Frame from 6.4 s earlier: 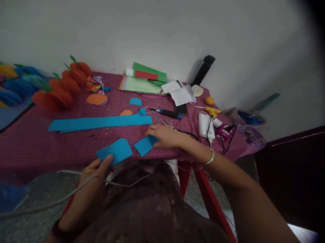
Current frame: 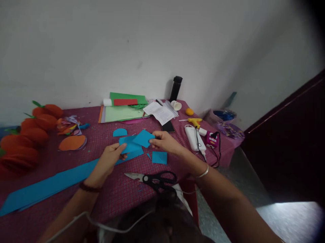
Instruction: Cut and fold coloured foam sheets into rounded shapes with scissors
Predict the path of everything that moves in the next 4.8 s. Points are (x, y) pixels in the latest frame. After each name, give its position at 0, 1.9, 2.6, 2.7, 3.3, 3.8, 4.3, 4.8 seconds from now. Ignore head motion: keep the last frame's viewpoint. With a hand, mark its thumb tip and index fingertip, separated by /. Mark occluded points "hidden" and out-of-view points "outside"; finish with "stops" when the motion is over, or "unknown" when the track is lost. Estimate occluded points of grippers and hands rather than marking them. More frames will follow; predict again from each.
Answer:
wide blue foam rectangle: (129, 144) (105, 145) (96, 144) stops
narrow blue foam piece: (144, 139) (143, 130) (122, 132) (122, 124) (123, 125) (126, 123) (110, 133) (113, 136)
small blue foam semicircle: (130, 141) (130, 141) hidden hidden hidden hidden (131, 142) (116, 132)
left hand: (129, 143)/(126, 151) (103, 140)/(95, 151) (119, 127)/(117, 130) (120, 122)/(117, 127) (117, 124)/(118, 122) (121, 127)/(125, 121) (110, 132)/(106, 135) (113, 132)/(114, 137)
right hand: (149, 141)/(150, 144) (147, 131)/(149, 131) (123, 125)/(123, 125) (121, 122)/(122, 121) (126, 123)/(126, 122) (128, 121)/(128, 120) (134, 140)/(129, 141) (117, 133)/(117, 129)

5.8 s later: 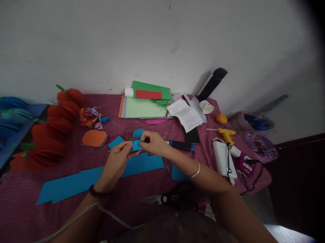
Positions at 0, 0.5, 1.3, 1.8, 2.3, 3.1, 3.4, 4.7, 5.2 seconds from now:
narrow blue foam piece: (136, 147) (135, 147) (148, 155) (149, 151) (168, 156) hidden hidden hidden hidden
small blue foam offcut: (178, 174) (178, 174) (178, 174) (178, 174) (178, 174) (178, 173) (179, 167) hidden hidden
small blue foam semicircle: (138, 144) (137, 145) hidden hidden hidden (181, 149) stops
left hand: (135, 142)/(135, 147) (139, 148)/(137, 147) (138, 157)/(144, 154) (145, 154)/(144, 143) (166, 164)/(169, 162) (176, 143)/(173, 135) (170, 153)/(170, 151) (176, 165)/(181, 153) (172, 147)/(172, 139)
right hand: (140, 144)/(143, 144) (143, 146)/(144, 148) (152, 152)/(150, 152) (154, 147)/(156, 150) (169, 147)/(171, 152) (184, 177)/(180, 168) (179, 169)/(182, 169) unknown

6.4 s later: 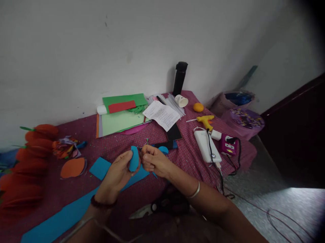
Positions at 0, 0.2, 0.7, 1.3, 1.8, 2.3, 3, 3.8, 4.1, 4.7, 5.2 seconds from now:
large blue foam semicircle: (134, 159) (134, 159) (136, 159) (137, 158) (136, 157) (138, 155) stops
left hand: (134, 151)/(132, 164) (135, 151)/(132, 161) (138, 152)/(136, 161) (138, 151)/(136, 159) unknown
right hand: (143, 156)/(145, 156) (142, 159)/(145, 157) (140, 157)/(145, 157) (138, 161)/(142, 158) (136, 164)/(141, 160) (138, 156)/(143, 157) (142, 152)/(146, 156) (145, 152)/(146, 157) (143, 157)/(145, 156) stops

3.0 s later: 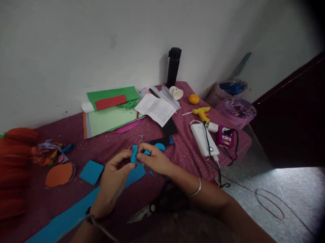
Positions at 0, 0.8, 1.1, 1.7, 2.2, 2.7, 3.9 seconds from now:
left hand: (136, 163)/(134, 156) (141, 166)/(137, 158) (140, 165)/(136, 157) (141, 164)/(135, 157) (138, 163)/(134, 155) (137, 162)/(134, 155) (133, 155)/(132, 157)

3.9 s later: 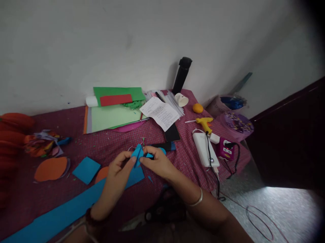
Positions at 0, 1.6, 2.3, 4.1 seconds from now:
small blue foam offcut: (150, 155) hidden (135, 139) (135, 139)
large blue foam semicircle: (137, 155) hidden (76, 171) (118, 162)
orange foam semicircle: (102, 174) (102, 174) (100, 176) (113, 153)
right hand: (140, 159)/(144, 160) (136, 128)/(132, 125) (115, 166)/(114, 162) (163, 157)/(164, 156)

